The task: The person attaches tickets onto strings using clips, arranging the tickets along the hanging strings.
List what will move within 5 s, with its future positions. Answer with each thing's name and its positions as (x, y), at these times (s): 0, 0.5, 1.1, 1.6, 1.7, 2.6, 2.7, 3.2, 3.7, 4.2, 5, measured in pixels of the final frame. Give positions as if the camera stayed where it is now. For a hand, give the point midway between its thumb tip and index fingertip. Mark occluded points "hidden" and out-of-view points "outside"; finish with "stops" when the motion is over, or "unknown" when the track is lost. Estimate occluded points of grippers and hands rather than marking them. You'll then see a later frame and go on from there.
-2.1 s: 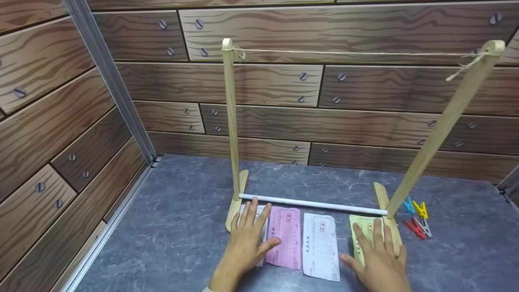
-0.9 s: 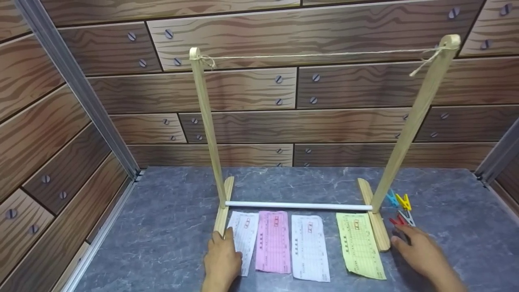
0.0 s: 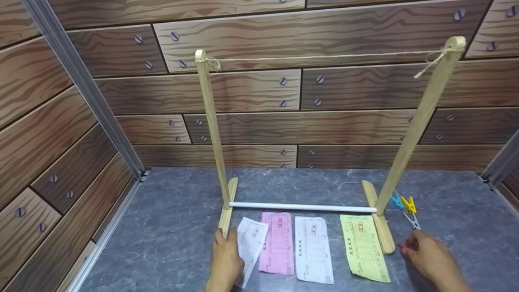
white paper ticket: (250, 247) (246, 245) (243, 240) (241, 230) (240, 229) (241, 234) (239, 235) (239, 232) (246, 226) (250, 215) (240, 199)
red clothespin: (403, 247) (404, 241) (402, 241) (403, 229) (402, 229) (404, 224) (404, 223) (402, 217) (401, 210) (397, 201) (387, 178)
left hand: (243, 244) (244, 242) (242, 232) (238, 223) (238, 221) (241, 219) (240, 218) (234, 210) (241, 204) (243, 194) (239, 183)
right hand: (407, 250) (407, 238) (404, 231) (404, 223) (402, 221) (402, 220) (402, 218) (400, 212) (399, 207) (397, 199) (387, 179)

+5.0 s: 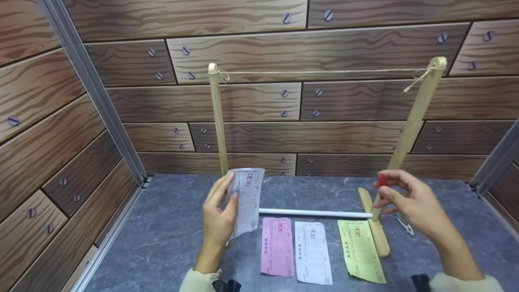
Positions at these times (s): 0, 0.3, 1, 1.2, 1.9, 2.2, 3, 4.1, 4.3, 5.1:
white paper ticket: (246, 201) (246, 199) (245, 186) (243, 184) (245, 167) (248, 160) (240, 121) (240, 107) (241, 105) (247, 108)
red clothespin: (381, 182) (379, 176) (362, 146) (355, 140) (338, 123) (326, 120) (309, 105) (295, 94) (292, 93) (261, 67)
left hand: (244, 187) (241, 179) (239, 157) (237, 153) (237, 135) (239, 128) (230, 96) (234, 77) (234, 79) (236, 84)
right hand: (382, 184) (378, 178) (362, 150) (358, 142) (341, 125) (329, 123) (314, 108) (299, 95) (297, 94) (266, 63)

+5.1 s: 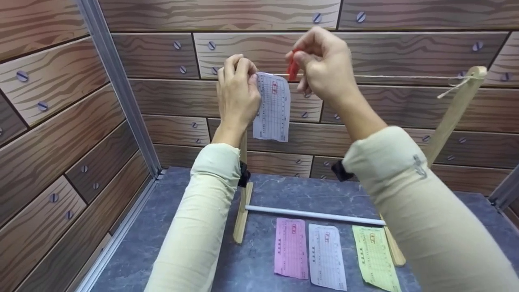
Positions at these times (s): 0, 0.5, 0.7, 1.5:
red clothespin: (294, 67) (268, 68) (265, 70) (267, 77)
right hand: (300, 63) (272, 63) (269, 65) (272, 72)

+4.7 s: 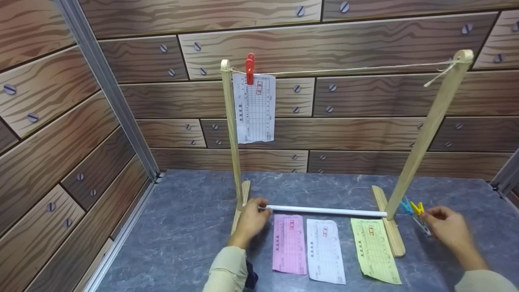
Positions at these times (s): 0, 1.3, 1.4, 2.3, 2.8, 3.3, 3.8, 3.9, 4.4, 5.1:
pink paper ticket: (289, 244) (286, 248) (287, 249) (288, 247) (292, 246) (292, 244) (291, 239) (291, 238) (292, 232) (294, 225)
gray clothespin: (423, 225) (424, 222) (426, 222) (420, 219) (415, 222) (406, 223) (399, 217) (397, 216) (394, 208) (398, 207)
left hand: (277, 209) (286, 228) (286, 229) (284, 229) (284, 222) (285, 219) (287, 214) (287, 213) (289, 207) (291, 199)
right hand: (426, 215) (428, 227) (430, 227) (421, 223) (415, 227) (406, 217) (397, 212) (397, 210) (392, 203) (395, 200)

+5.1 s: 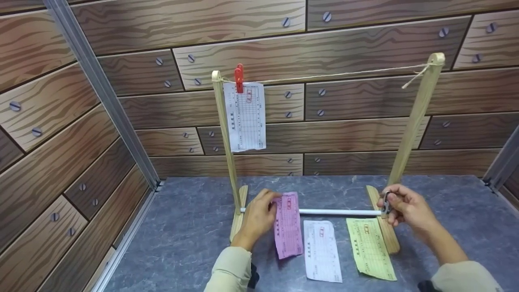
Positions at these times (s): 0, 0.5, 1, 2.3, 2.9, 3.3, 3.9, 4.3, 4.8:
pink paper ticket: (288, 225) (288, 220) (293, 209) (298, 183) (298, 170) (297, 164) (297, 138) (302, 115) (304, 118)
gray clothespin: (386, 204) (386, 204) (384, 201) (379, 182) (378, 175) (378, 172) (379, 168) (378, 167) (378, 163)
left hand: (286, 202) (287, 197) (292, 186) (293, 158) (293, 143) (293, 136) (289, 111) (286, 86) (288, 90)
right hand: (386, 198) (385, 198) (383, 193) (380, 177) (379, 171) (378, 168) (379, 165) stops

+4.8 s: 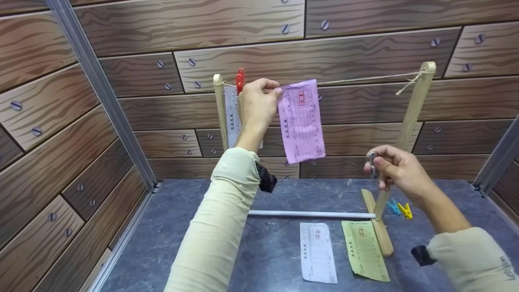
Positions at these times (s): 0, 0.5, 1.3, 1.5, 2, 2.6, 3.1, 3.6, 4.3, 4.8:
pink paper ticket: (302, 121) (297, 122) (296, 122) (296, 120) (295, 122) (292, 122) (291, 127) (293, 125) (290, 121) (290, 121)
gray clothespin: (373, 165) (364, 146) (335, 88) (317, 83) (293, 82) (290, 87) (291, 89) (288, 85) stops
left hand: (287, 94) (287, 95) (287, 98) (287, 98) (287, 98) (286, 100) (287, 102) (286, 98) (285, 131) (288, 158)
right hand: (374, 164) (363, 145) (336, 85) (320, 74) (295, 78) (292, 87) (294, 88) (325, 79) (405, 112) (427, 146)

